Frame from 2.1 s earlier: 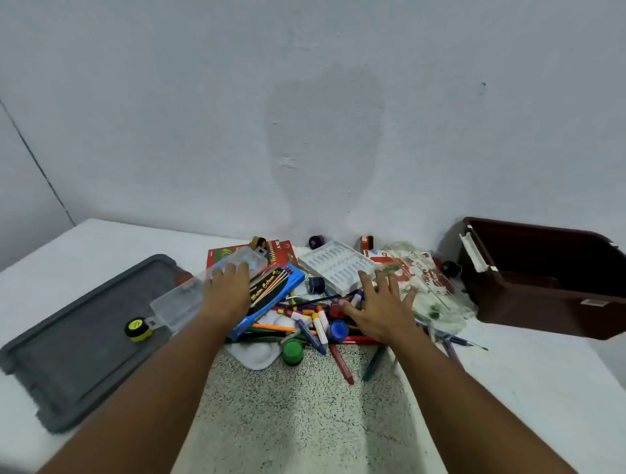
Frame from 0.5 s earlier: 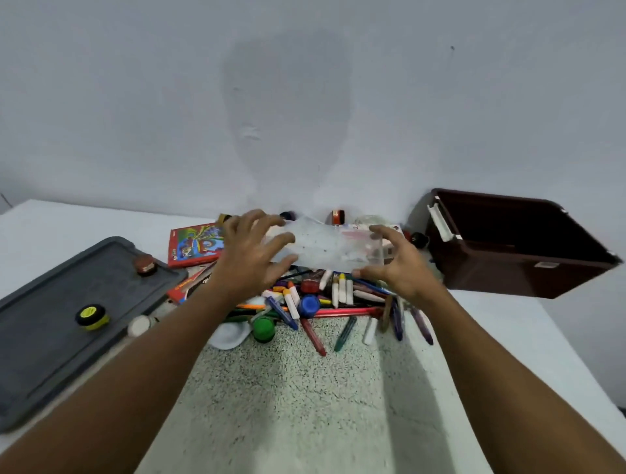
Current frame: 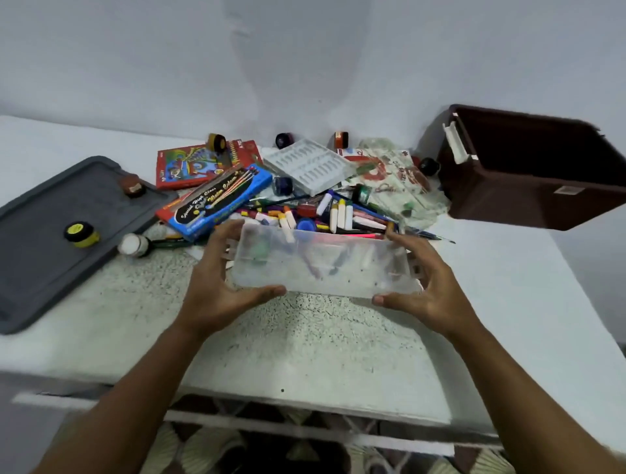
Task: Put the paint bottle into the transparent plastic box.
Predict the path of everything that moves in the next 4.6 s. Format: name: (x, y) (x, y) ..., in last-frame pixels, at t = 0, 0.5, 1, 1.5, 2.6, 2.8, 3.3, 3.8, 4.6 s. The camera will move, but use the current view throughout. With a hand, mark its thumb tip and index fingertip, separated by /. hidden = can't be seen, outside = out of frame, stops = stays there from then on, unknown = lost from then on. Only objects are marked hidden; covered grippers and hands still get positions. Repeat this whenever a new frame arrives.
transparent plastic box: (321, 264) (323, 293) (317, 293) (311, 294) (319, 295) stops
blue paint bottle: (306, 228) (306, 228) (306, 228) (306, 228) (341, 226) (367, 231) (378, 276) (384, 287) (382, 288)
left hand: (283, 288)/(249, 222) (283, 321)/(255, 257) (274, 322)/(266, 255) (249, 282)/(252, 258) (251, 285)/(257, 261) (254, 302)/(261, 261) (258, 317)/(265, 266) (256, 315)/(261, 267) (254, 299)/(258, 266)
right hand: (373, 296)/(385, 232) (374, 324)/(379, 267) (362, 327)/(367, 265) (326, 246)/(333, 218) (336, 240)/(342, 213) (359, 246)/(359, 214) (375, 288)/(375, 259) (382, 295)/(373, 271) (379, 296)/(372, 274)

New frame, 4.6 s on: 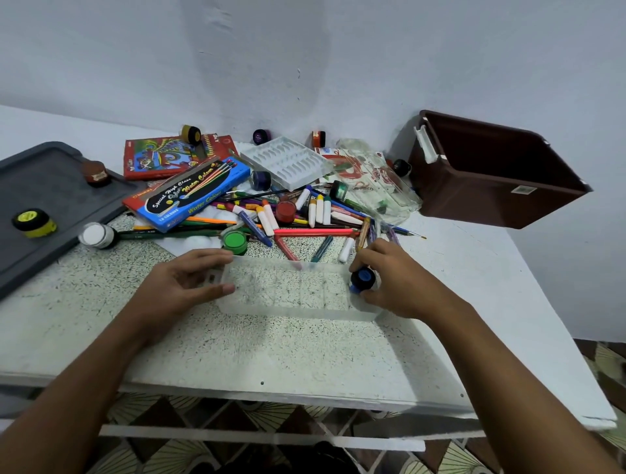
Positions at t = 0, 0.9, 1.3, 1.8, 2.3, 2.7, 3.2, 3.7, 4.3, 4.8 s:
red paint bottle: (285, 212) (282, 212) (300, 204) (356, 254) (368, 292) (369, 299) stops
light green paint bottle: (235, 242) (235, 242) (235, 242) (235, 242) (235, 242) (235, 242) (235, 242) (235, 242) (234, 240) (270, 232)
left hand: (231, 294)/(236, 261) (223, 276)/(233, 257) (225, 274)/(233, 256) (229, 285)/(234, 258) (228, 284)/(234, 258) (223, 281)/(232, 260) (223, 279)/(233, 258) (218, 276)/(225, 259) (218, 276)/(219, 267) (228, 274)/(228, 261)
right hand: (357, 291)/(351, 270) (281, 219)/(278, 193) (297, 213)/(300, 192) (349, 270)/(348, 241) (363, 305)/(347, 282) (367, 310)/(347, 289) (369, 312)/(346, 294) (331, 273)/(320, 258) (226, 247)/(220, 223) (263, 239)/(253, 217)

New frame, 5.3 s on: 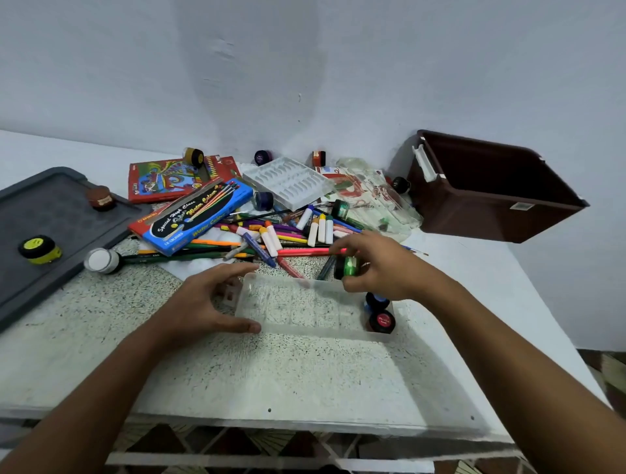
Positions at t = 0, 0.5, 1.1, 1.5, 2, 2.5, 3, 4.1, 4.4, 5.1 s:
light green paint bottle: (346, 266) (354, 292) stops
teal green paint bottle: (340, 209) (340, 209) (340, 209) (340, 209) (340, 209) (335, 206) (331, 203) (351, 310) (356, 313) (355, 318)
left hand: (260, 330)/(262, 264) (260, 334)/(261, 272) (259, 334)/(260, 274) (256, 325)/(257, 272) (227, 278)/(241, 272) (226, 280)/(240, 273) (229, 279)/(242, 273) (247, 298)/(254, 276) (247, 299)/(255, 280) (244, 292)/(253, 278)
right hand: (339, 281)/(328, 252) (355, 307)/(345, 277) (352, 307)/(345, 277) (352, 306)/(345, 281) (340, 278)/(347, 273) (337, 215)/(326, 197) (338, 210)/(326, 195) (349, 320)/(329, 301) (357, 325)/(338, 306) (359, 326)/(337, 318)

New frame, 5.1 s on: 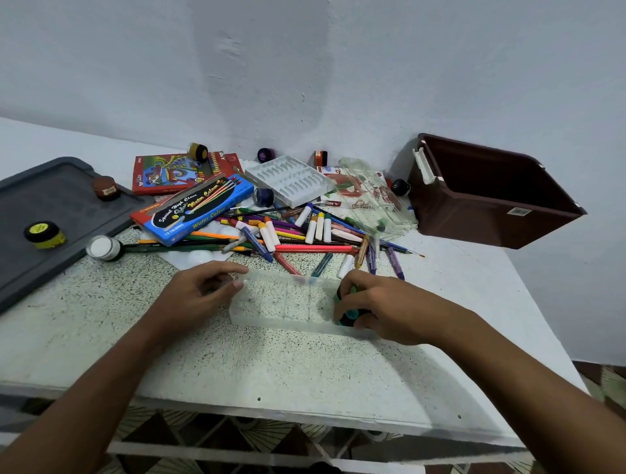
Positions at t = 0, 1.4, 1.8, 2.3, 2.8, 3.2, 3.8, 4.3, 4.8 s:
black paint bottle: (399, 188) hidden hidden hidden (350, 174) (333, 217) (325, 289) (326, 294) (322, 289)
left hand: (241, 284)/(250, 271) (213, 261)/(228, 251) (214, 260)/(227, 251) (217, 261)/(231, 255) (230, 271)/(239, 257) (243, 282)/(244, 268) (243, 289)/(246, 267) (233, 278)/(243, 267) (216, 263)/(233, 257)
right hand: (351, 323)/(330, 314) (385, 187)/(382, 174) (393, 183)/(390, 179) (398, 180)/(396, 178) (348, 181)/(353, 161) (334, 229)/(330, 199) (322, 300)/(314, 274) (322, 298)/(311, 279) (313, 287)/(308, 271)

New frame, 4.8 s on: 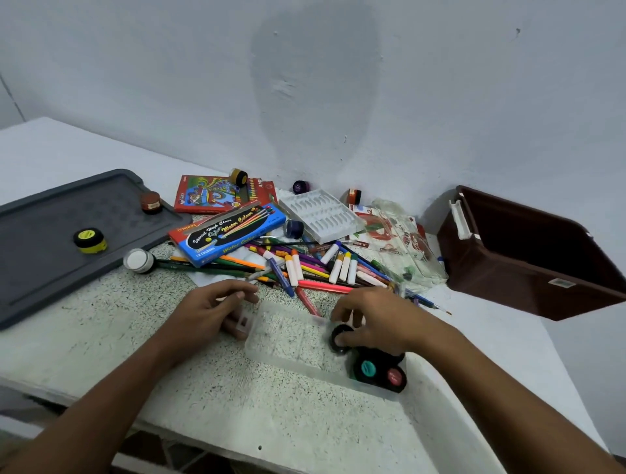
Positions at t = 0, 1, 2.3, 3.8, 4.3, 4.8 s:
orange paint bottle: (354, 196) (354, 196) (343, 334) (342, 366) stops
left hand: (241, 294)/(258, 290) (240, 288)/(253, 282) (272, 355)/(276, 301) (265, 322)/(276, 302) (243, 294)/(258, 292) (246, 294)/(256, 296)
right hand: (333, 336)/(329, 317) (340, 214)/(341, 204) (329, 346)/(322, 315) (345, 375)/(323, 362) (303, 244)/(299, 224) (301, 232)/(293, 217)

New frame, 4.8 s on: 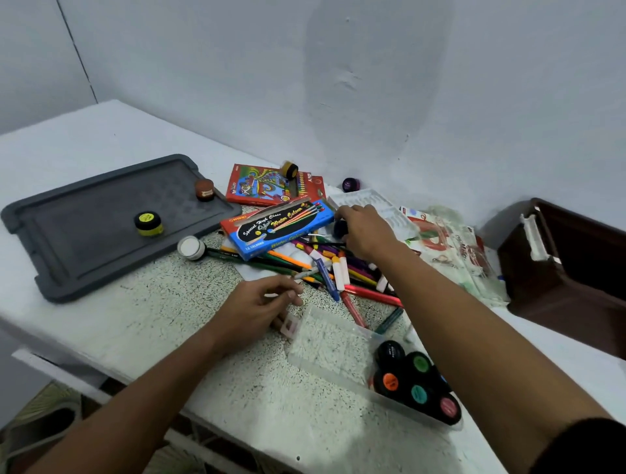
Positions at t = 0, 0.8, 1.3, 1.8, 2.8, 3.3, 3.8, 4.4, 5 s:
transparent plastic box: (372, 366) (363, 363) (359, 359) (368, 360) (366, 359) (370, 363) (358, 362) (355, 356) (367, 361)
navy blue paint bottle: (340, 228) (369, 346) (367, 348) (362, 342) stops
purple paint bottle: (350, 185) (350, 185) (350, 185) (350, 185) (344, 181) (353, 289) (360, 369) (358, 374) (357, 367)
left hand: (290, 291)/(300, 294) (298, 300)/(307, 298) (300, 310)/(306, 306) (281, 285)/(297, 283) (291, 285)/(301, 282) (291, 288)/(302, 290) (289, 290)/(300, 291) (289, 290)/(299, 295) (278, 279)/(294, 276)
right hand: (347, 230)/(340, 214) (359, 354)/(350, 326) (359, 351)/(352, 325) (353, 229)/(356, 205) (336, 185)/(339, 185) (351, 305)/(344, 274) (360, 377)/(337, 353) (368, 371)/(333, 362) (316, 214)/(312, 191)

